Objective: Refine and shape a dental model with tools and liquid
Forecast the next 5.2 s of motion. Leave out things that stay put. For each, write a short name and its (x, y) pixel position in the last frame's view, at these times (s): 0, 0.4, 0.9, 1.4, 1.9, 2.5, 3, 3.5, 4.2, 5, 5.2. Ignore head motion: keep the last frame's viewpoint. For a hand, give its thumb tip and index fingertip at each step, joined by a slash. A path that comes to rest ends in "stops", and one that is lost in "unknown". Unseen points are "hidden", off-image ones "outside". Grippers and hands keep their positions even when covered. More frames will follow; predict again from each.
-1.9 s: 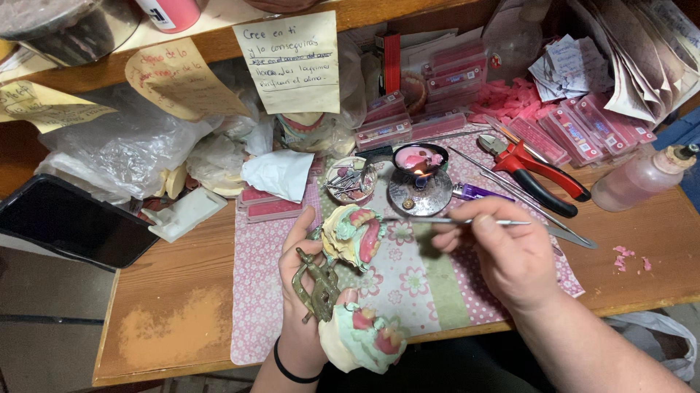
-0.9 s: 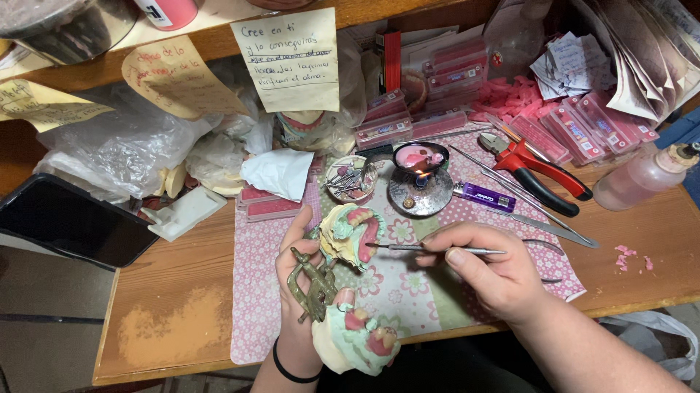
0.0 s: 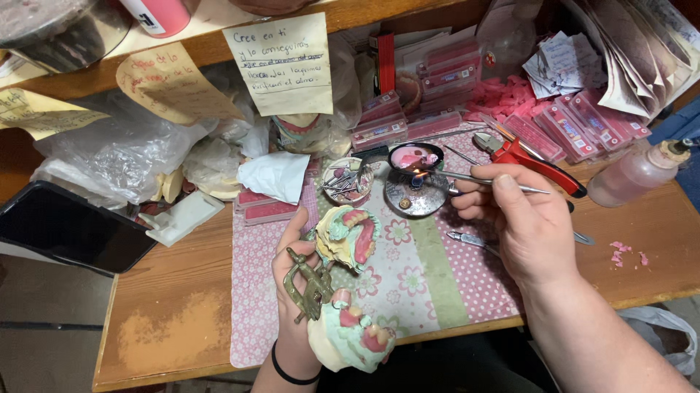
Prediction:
metal wax carving tool: (486, 182) (490, 187) (437, 238) (438, 238) (426, 246) (426, 259) (433, 241) (424, 251) (427, 258) (426, 253) (440, 234)
left hand: (322, 249)/(307, 213) (347, 298)/(316, 228) (346, 298)/(319, 246) (342, 298)/(322, 244) (346, 299)/(317, 246) (347, 295)/(319, 248) (346, 296)/(318, 247) (348, 296)/(317, 249) (349, 292)/(316, 249) stops
right hand: (498, 176)/(477, 172) (503, 184)/(481, 176) (452, 242)/(429, 236) (453, 241)/(432, 236) (437, 254)/(418, 243) (438, 266)/(418, 256) (447, 249)/(425, 237) (435, 261)/(417, 246) (438, 268)/(418, 255) (441, 251)/(419, 251) (462, 230)/(435, 230)

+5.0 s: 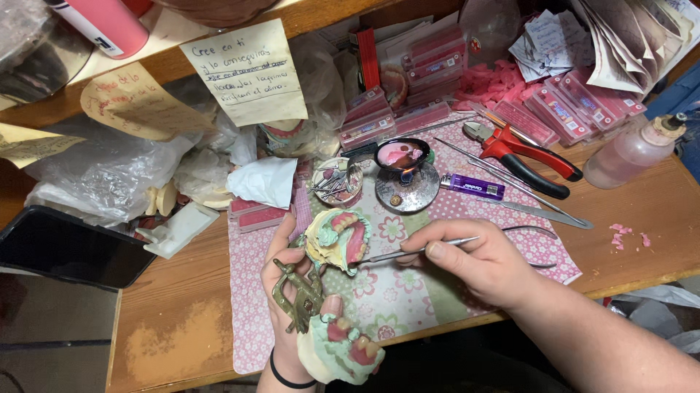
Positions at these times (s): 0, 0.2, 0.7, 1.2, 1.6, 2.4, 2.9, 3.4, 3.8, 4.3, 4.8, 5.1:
metal wax carving tool: (416, 251) (427, 231) (483, 171) (494, 176) (419, 239) (416, 254) (416, 255) (423, 253) (494, 180) (491, 180) (416, 248) (415, 251)
right hand: (429, 248)/(409, 249) (447, 226)/(422, 227) (490, 166)/(473, 163) (502, 171)/(488, 169) (433, 244)/(408, 237) (431, 254)/(409, 252) (430, 255)/(411, 253) (436, 252)/(420, 252) (501, 173)/(485, 167) (497, 175)/(486, 173) (435, 246)/(413, 246) (430, 250)/(411, 250)

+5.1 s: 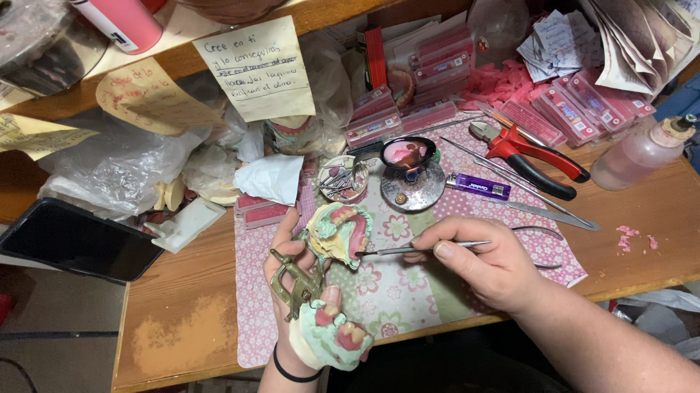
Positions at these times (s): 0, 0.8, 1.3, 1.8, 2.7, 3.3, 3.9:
metal wax carving tool: (422, 249) (477, 184) (469, 182) (421, 265) (418, 262) (424, 258) (488, 200)
left hand: (334, 289)/(303, 250) (330, 285)/(298, 248) (331, 286)/(298, 246) (328, 284)/(298, 244) (328, 288)/(296, 253) (327, 291)/(295, 251) (309, 254)/(291, 216)
right hand: (438, 248)/(418, 248) (485, 177)/(469, 177) (476, 180)/(460, 176) (434, 275)/(411, 268) (432, 273)/(408, 262) (439, 265)/(416, 257) (480, 195)/(467, 194)

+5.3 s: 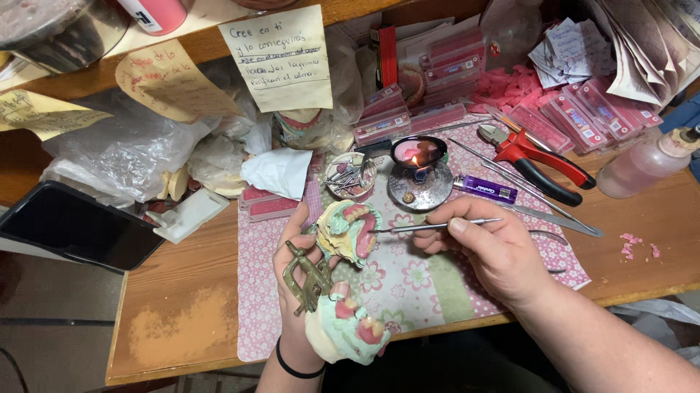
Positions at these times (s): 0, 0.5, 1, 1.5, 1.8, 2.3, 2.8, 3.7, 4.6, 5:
metal wax carving tool: (435, 226) (434, 229) (493, 166) (492, 186) (438, 225) (431, 228) (430, 237) (425, 239) (429, 233) (432, 232)
right hand: (450, 223)/(431, 220) (449, 226)/(430, 223) (511, 158)/(489, 157) (510, 179)/(480, 176) (454, 220)/(430, 220) (448, 227)/(426, 223) (446, 235)/(424, 234) (438, 243)/(416, 236) (443, 238)/(421, 231) (448, 236)/(426, 231)

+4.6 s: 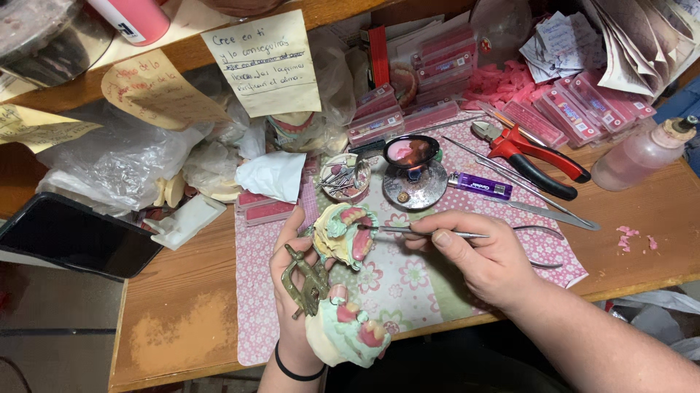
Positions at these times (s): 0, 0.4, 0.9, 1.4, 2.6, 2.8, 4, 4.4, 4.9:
metal wax carving tool: (423, 231) (426, 230) (433, 231) (420, 237) (418, 244) (420, 249) (419, 240) (420, 237) (416, 247)
right hand: (437, 236)/(415, 230) (442, 234)/(420, 229) (448, 231)/(427, 229) (434, 243)/(411, 234) (430, 249)/(409, 240) (433, 252)/(411, 246) (431, 247)/(411, 237) (433, 243)/(413, 235) (430, 249)/(407, 244)

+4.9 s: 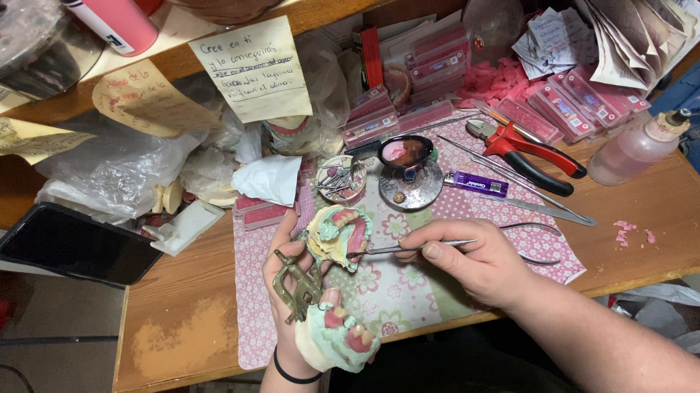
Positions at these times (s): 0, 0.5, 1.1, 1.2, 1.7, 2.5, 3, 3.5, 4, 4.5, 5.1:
dental casts on brass articulator: (322, 288) (317, 285) (316, 283) (316, 284) (318, 279) (318, 279) (318, 278) (319, 279) (312, 280) (307, 282) (301, 284)
metal wax carving tool: (412, 248) (486, 184) (497, 161) (500, 161) (469, 175) (499, 240) (514, 178) (485, 210) (481, 210) (481, 210) hidden
round metal alcohol burner: (410, 187) (410, 187) (410, 187) (410, 187) (410, 187) (412, 207) stops
small steel pliers: (518, 236) (518, 236) (518, 236) (518, 236) (518, 236) (518, 236) (518, 236) (518, 236) (483, 233) (495, 227) (491, 229)
left hand: (335, 294)/(301, 249) (328, 289)/(297, 250) (330, 279)/(296, 244) (333, 281)/(296, 246) (291, 246)/(292, 210) (319, 270)/(298, 242) (293, 245)/(293, 210) (294, 244)/(293, 210) (325, 286)/(298, 245) (321, 291)/(294, 245) (317, 290)/(290, 246)
right hand: (426, 250)/(403, 244) (494, 180)/(473, 174) (505, 156)/(492, 154) (508, 155)/(497, 152) (477, 145)/(474, 160) (499, 207)/(505, 227) (528, 224)/(506, 184) (504, 216)/(483, 209) (487, 247)/(468, 239) (503, 219)/(497, 211) (498, 214)/(483, 193)

